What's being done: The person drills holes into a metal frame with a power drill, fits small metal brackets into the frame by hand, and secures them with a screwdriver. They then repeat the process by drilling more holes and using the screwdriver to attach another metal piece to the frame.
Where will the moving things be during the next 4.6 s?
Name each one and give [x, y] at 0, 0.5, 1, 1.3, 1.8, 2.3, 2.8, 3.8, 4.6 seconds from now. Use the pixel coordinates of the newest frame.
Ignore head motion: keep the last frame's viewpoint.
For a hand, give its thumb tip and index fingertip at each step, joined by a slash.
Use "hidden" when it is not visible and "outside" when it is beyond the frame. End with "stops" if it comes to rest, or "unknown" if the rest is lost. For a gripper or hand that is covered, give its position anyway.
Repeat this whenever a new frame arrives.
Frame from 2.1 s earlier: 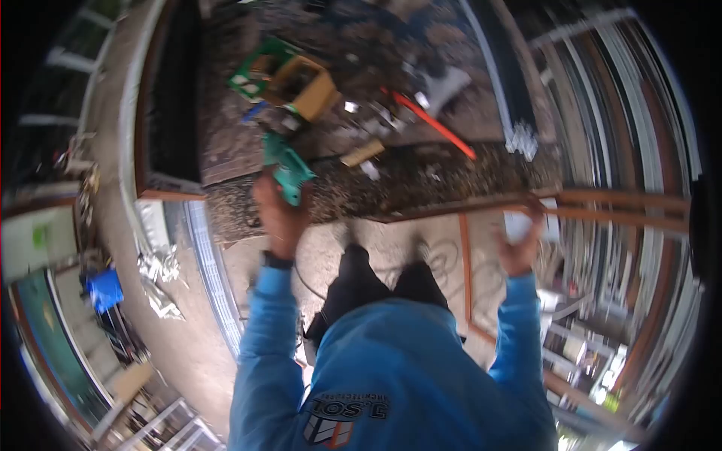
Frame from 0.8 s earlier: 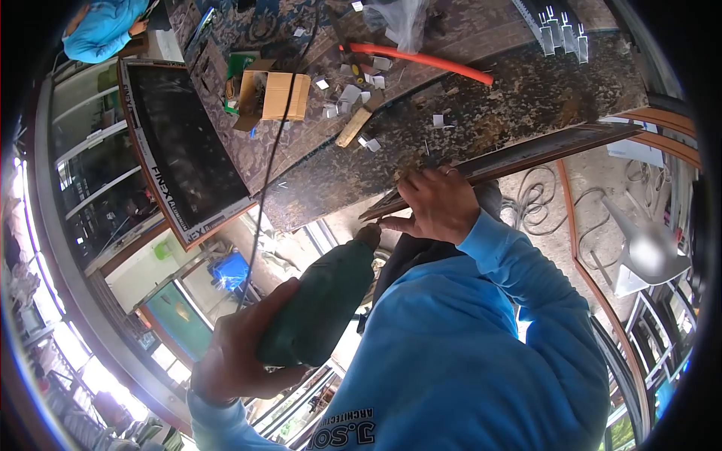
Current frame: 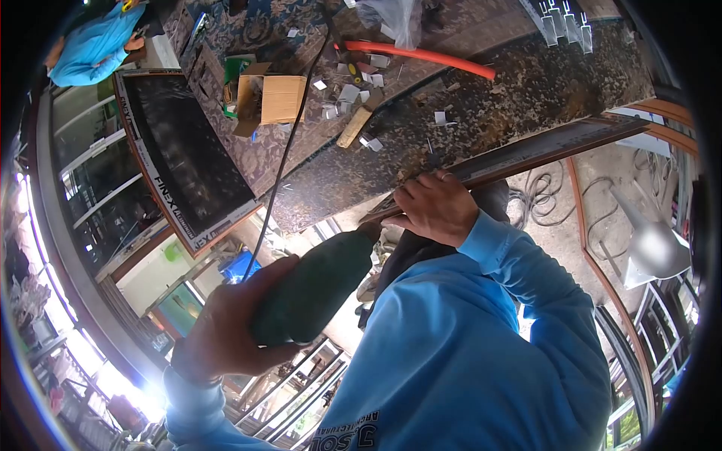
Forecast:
green corded power drill: [315, 286] [306, 275] [307, 269] [316, 283] [324, 289] [322, 285] [316, 286] [225, 285] [228, 213]
brown metal frame with mesh screen: [508, 161] [512, 160] [512, 159] [511, 160] [511, 160] [515, 158] [513, 160] [500, 165] [427, 163]
left hand: [300, 348]/[293, 262] [292, 334]/[288, 249] [291, 324]/[286, 247] [309, 341]/[298, 259] [322, 344]/[304, 264] [316, 337]/[298, 266] [308, 337]/[294, 266] [208, 349]/[205, 278] [242, 257]/[237, 221]
right hand: [393, 220]/[407, 199] [394, 219]/[408, 199] [392, 220]/[408, 199] [392, 220]/[409, 199] [392, 219]/[408, 200] [394, 220]/[409, 200] [393, 220]/[408, 198] [393, 220]/[397, 194] [420, 196]/[427, 180]

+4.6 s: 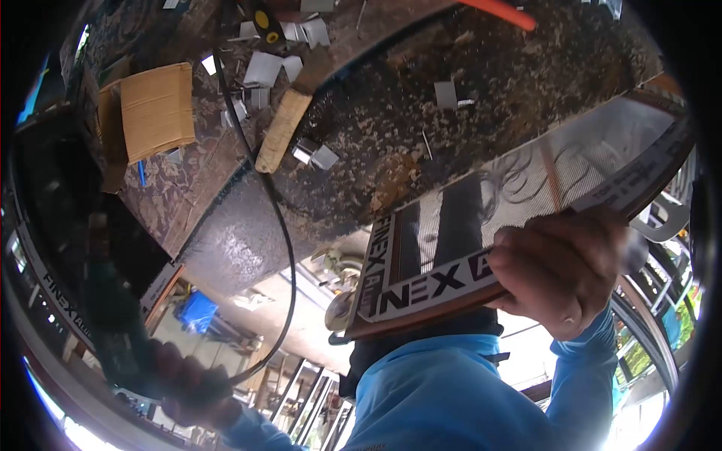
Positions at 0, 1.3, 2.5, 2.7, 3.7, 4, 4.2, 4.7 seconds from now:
green corded power drill: [122, 333] [156, 273] hidden hidden hidden [128, 240] [157, 256] [162, 258]
brown metal frame with mesh screen: [508, 214] [511, 176] stops
left hand: [168, 401]/[140, 338] [231, 266]/[182, 249] unknown

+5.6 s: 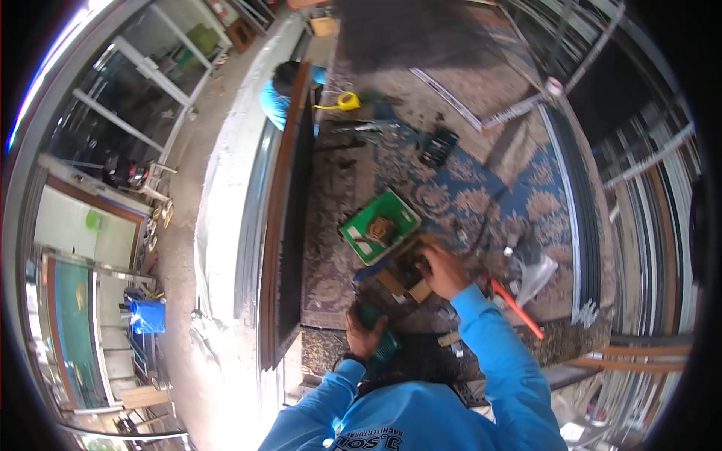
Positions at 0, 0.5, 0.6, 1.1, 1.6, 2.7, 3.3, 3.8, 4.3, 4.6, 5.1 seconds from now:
green corded power drill: [376, 333] [365, 320] [367, 320] [365, 322] [376, 335] [397, 340] [397, 340] [387, 343] [359, 351] [559, 388] [627, 385]
brown metal frame with mesh screen: [553, 375] [553, 375] [553, 375] [553, 375] [553, 375] [553, 375] [553, 375] [553, 375] [553, 375] [561, 394] [537, 380]
clear plastic bag of parts: [531, 274] [531, 274] [531, 274] [529, 258] [529, 274] stops
small dark metal bracket: hidden hidden hidden hidden hidden [534, 296] [487, 373] [511, 335] hidden hidden hidden
left hand: [385, 318]/[355, 302] [384, 318]/[353, 302] [384, 319]/[353, 303] [383, 319]/[351, 303] [382, 318]/[358, 303] [501, 320]/[502, 312] [467, 381]/[472, 370] [399, 359]/[375, 334] [370, 379]/[348, 352] [555, 437]/[577, 381] [631, 403]/[640, 372]
right hand: [423, 265]/[425, 255] [516, 275]/[532, 263] [536, 273]/[558, 268] [540, 261]/[551, 257] [541, 268]/[539, 264] [538, 303]/[539, 300] [492, 376]/[495, 370] [516, 336]/[518, 331] [597, 379]/[611, 380] [585, 380]/[604, 370] [589, 372]/[602, 363]

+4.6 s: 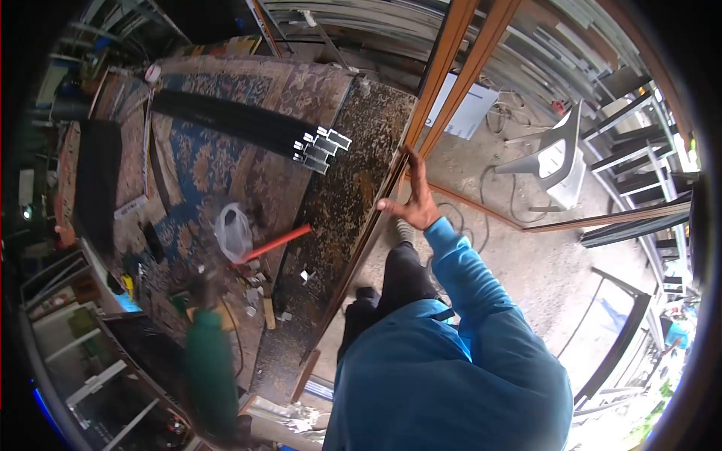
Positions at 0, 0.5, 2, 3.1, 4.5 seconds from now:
green corded power drill: [210, 366] [370, 178] [354, 161] [367, 177] [357, 186]
brown metal frame with mesh screen: [352, 268] [344, 270] [379, 235] stops
left hand: [246, 409]/[181, 372] [391, 211]/[359, 134] [369, 160]/[339, 119] [386, 182]/[337, 137] [376, 187]/[334, 148]
right hand: [376, 207]/[408, 147] [373, 192]/[391, 149] [366, 198]/[385, 147] stops

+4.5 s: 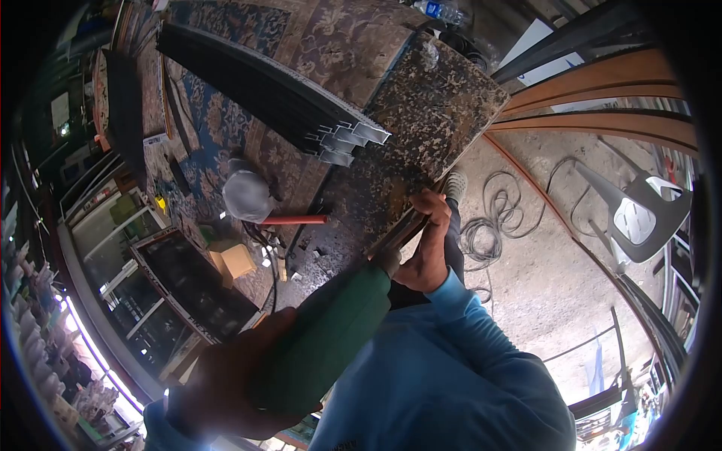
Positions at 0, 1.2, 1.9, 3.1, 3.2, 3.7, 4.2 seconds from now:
green corded power drill: [325, 336] [335, 337] [184, 359] [263, 298] stops
small dark metal bracket: hidden hidden hidden [282, 241] [285, 245] [259, 311] hidden
left hand: [309, 411]/[292, 313] [316, 410]/[302, 317] [187, 395]/[183, 366] [263, 306]/[256, 302] [266, 296]/[260, 291] [266, 319]/[258, 307] [302, 325]/[297, 314]
right hand: [373, 254]/[419, 203] [376, 253]/[420, 203] [458, 233]/[474, 191] [285, 245]/[285, 239] [285, 245]/[283, 238] [263, 318]/[256, 311] [349, 346]/[345, 332]

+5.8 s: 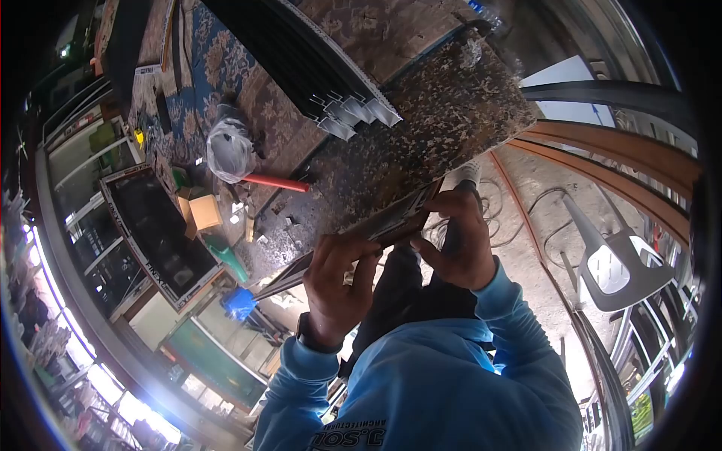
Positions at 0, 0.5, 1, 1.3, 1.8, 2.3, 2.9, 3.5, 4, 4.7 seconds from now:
brown metal frame with mesh screen: [372, 235] [368, 246] [370, 247] [377, 226] [376, 222] [371, 225] [365, 248] [367, 258] [334, 248] [362, 220]
small dark metal bracket: [364, 276] [384, 257] [404, 237] [394, 237] [402, 236] [404, 233] [410, 232] [405, 230] hidden hidden
left hand: [368, 253]/[370, 247] [371, 251]/[373, 246] [378, 250]/[376, 241] [385, 247]/[379, 237] [385, 255]/[394, 240] [390, 255]/[397, 234] [390, 254]/[398, 238] [383, 250]/[388, 229] [329, 253]/[324, 241] [184, 215]/[178, 212]
right hand: [421, 240]/[431, 203] [424, 226]/[422, 201] [420, 241]/[421, 209] [407, 244]/[403, 221] [409, 240]/[410, 220] [410, 238]/[409, 216] [414, 234]/[413, 210] [413, 235]/[411, 213] [416, 241]/[398, 239] [410, 247]/[389, 248]

